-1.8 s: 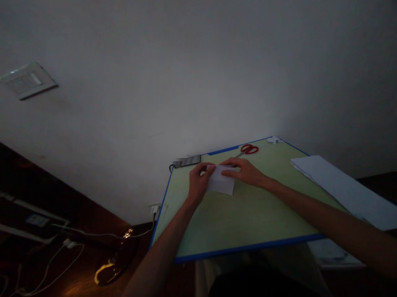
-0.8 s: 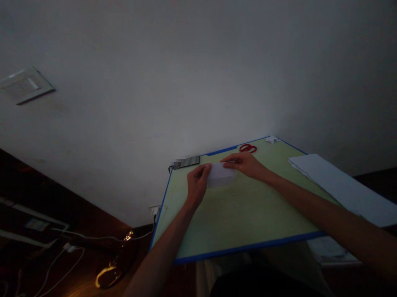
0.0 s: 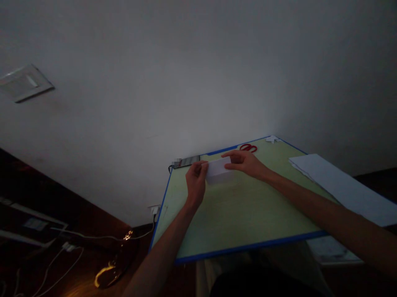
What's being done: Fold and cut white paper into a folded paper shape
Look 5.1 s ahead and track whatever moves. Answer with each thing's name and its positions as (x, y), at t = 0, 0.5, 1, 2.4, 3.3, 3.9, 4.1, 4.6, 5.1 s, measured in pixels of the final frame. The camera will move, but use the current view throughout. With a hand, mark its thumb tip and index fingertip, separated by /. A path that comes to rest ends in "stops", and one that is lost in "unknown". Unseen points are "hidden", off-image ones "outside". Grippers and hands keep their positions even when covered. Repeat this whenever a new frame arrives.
small folded white paper: (219, 171) (226, 180) (228, 173) (217, 177) (212, 164) (214, 171) (214, 172) (215, 174) (216, 176)
left hand: (208, 164)/(208, 164) (220, 169)/(225, 174) (218, 170)/(210, 172) (214, 170)/(213, 164) (207, 165)/(201, 164) unknown

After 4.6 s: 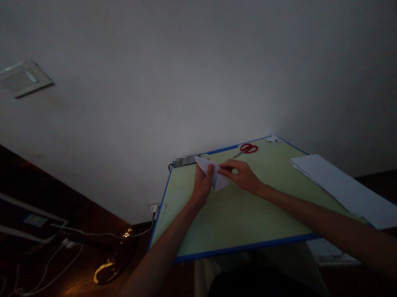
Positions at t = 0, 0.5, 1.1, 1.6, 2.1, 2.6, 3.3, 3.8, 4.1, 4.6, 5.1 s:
left hand: (212, 164)/(209, 161) (215, 165)/(211, 164) (214, 165)/(212, 163) (216, 165)/(214, 166) (214, 165)/(211, 165) (215, 165)/(210, 165) (215, 165)/(211, 162) (211, 162)/(209, 162) (210, 162)/(209, 161) (203, 159)/(205, 162) (205, 160)/(206, 158)
right hand: (218, 170)/(217, 170) (219, 170)/(216, 167) (221, 170)/(221, 171) (220, 170)/(220, 168) (220, 171)/(216, 167) (219, 170)/(219, 168) (222, 169)/(222, 169) (224, 166)/(225, 168) (224, 166)/(225, 167) (225, 165)/(226, 166) (227, 164)/(227, 165)

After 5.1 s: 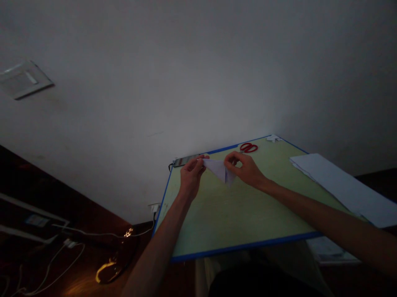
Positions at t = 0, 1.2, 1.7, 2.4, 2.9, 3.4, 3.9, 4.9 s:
right hand: (226, 163)/(226, 164) (227, 164)/(226, 165) (226, 165)/(226, 166) (225, 164)/(220, 162) stops

